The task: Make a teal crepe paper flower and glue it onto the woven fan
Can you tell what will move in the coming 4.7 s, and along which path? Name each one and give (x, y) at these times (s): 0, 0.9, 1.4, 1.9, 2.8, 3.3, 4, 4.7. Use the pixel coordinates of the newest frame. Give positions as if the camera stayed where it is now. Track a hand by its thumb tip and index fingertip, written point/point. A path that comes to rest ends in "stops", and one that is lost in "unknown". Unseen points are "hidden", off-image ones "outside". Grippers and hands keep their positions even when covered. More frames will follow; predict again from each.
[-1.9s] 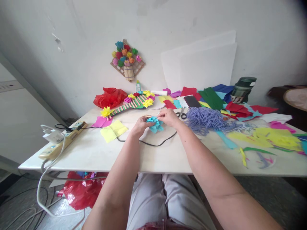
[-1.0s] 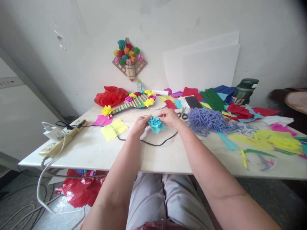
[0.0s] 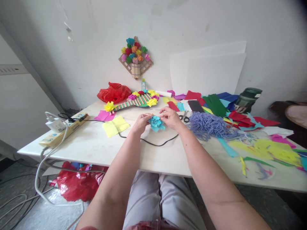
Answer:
teal crepe paper flower: (156, 123) (158, 122) (157, 121) (156, 121) (157, 122) (157, 123) (152, 115) (151, 115)
thin wooden stick: (156, 116) (157, 114) (157, 113) (156, 113) (157, 113) (159, 114) (161, 108) (163, 106)
left hand: (154, 115)/(153, 119) (157, 120)/(156, 114) (156, 119)/(155, 114) (156, 119)/(154, 114) (153, 117)/(154, 112) (153, 113)/(156, 115) (146, 108)/(148, 109) (146, 108)/(148, 108)
right hand: (160, 118)/(158, 119) (160, 117)/(157, 117) (161, 116)/(159, 115) (160, 116)/(158, 113) (161, 115)/(158, 114) (161, 116)/(157, 114) (165, 117)/(165, 118) (171, 122)/(171, 120)

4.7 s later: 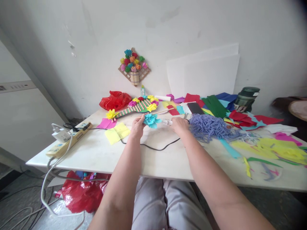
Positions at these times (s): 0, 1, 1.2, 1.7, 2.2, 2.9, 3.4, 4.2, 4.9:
white corded hot glue gun: (167, 122) (173, 112) (173, 112) (172, 114) (170, 114) (170, 114) (170, 114) (170, 114) (174, 110)
right hand: (172, 125)/(171, 124) (171, 121)/(172, 121) (171, 122)/(172, 121) (170, 122)/(172, 122) (169, 122)/(171, 122) (169, 122)/(170, 121) (169, 122)/(170, 122) (169, 122)/(169, 121) (169, 118)/(171, 118)

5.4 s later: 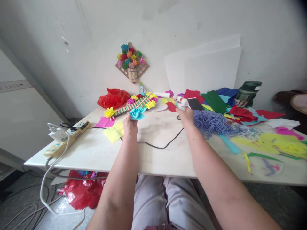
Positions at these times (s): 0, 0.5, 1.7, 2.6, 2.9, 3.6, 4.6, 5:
teal crepe paper flower: (138, 114) (146, 116) (154, 125) (153, 124) (152, 123) (155, 126) (151, 124) (150, 123)
thin wooden stick: (146, 103) (158, 104) (159, 118) (155, 117) (154, 116) (154, 118) (155, 116) (158, 116)
white corded hot glue gun: (167, 114) (163, 118) hidden hidden hidden hidden (162, 122) (162, 122)
left hand: (129, 111)/(131, 111) (139, 110)/(140, 111) (150, 115)/(152, 116) (151, 121)/(149, 115) (149, 121)/(148, 115) (153, 124)/(152, 118) (149, 121)/(148, 116) (148, 120)/(147, 115)

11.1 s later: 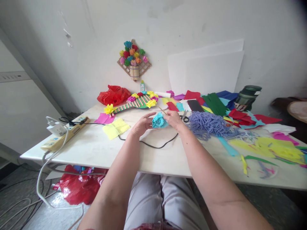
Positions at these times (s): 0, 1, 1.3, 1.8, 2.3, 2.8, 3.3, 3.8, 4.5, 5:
left hand: (152, 122)/(156, 114) (154, 116)/(156, 115) (159, 124)/(157, 118) (158, 124)/(154, 116) (159, 126)/(157, 118) (160, 127)/(157, 120) (160, 128)/(158, 121) (160, 128)/(158, 121) (160, 128)/(158, 123) (154, 117)/(154, 117)
right hand: (164, 116)/(167, 119) (164, 118)/(166, 120) (162, 118)/(165, 120) (161, 117)/(164, 120) (161, 118)/(164, 121) (160, 118)/(164, 122) (160, 118)/(163, 121) (160, 118)/(163, 121) (160, 119)/(162, 121) (159, 118)/(160, 121)

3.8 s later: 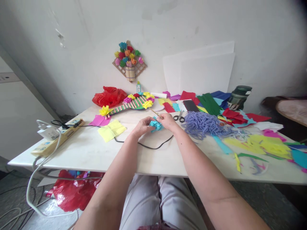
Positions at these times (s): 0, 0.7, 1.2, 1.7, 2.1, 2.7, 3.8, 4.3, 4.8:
thin wooden stick: (155, 113) (155, 113) (155, 113) (154, 114) (154, 115) (151, 114) (150, 120) stops
left hand: (157, 129)/(155, 122) (156, 129)/(155, 124) (150, 118)/(151, 118) (151, 120)/(150, 123) (150, 121)/(148, 123) (149, 120)/(147, 122) (150, 122)/(149, 124) stops
right hand: (156, 119)/(159, 122) (157, 120)/(158, 122) (155, 119)/(156, 121) (154, 120)/(156, 123) (154, 120)/(158, 123) (153, 117)/(154, 121) (153, 121)/(150, 120) stops

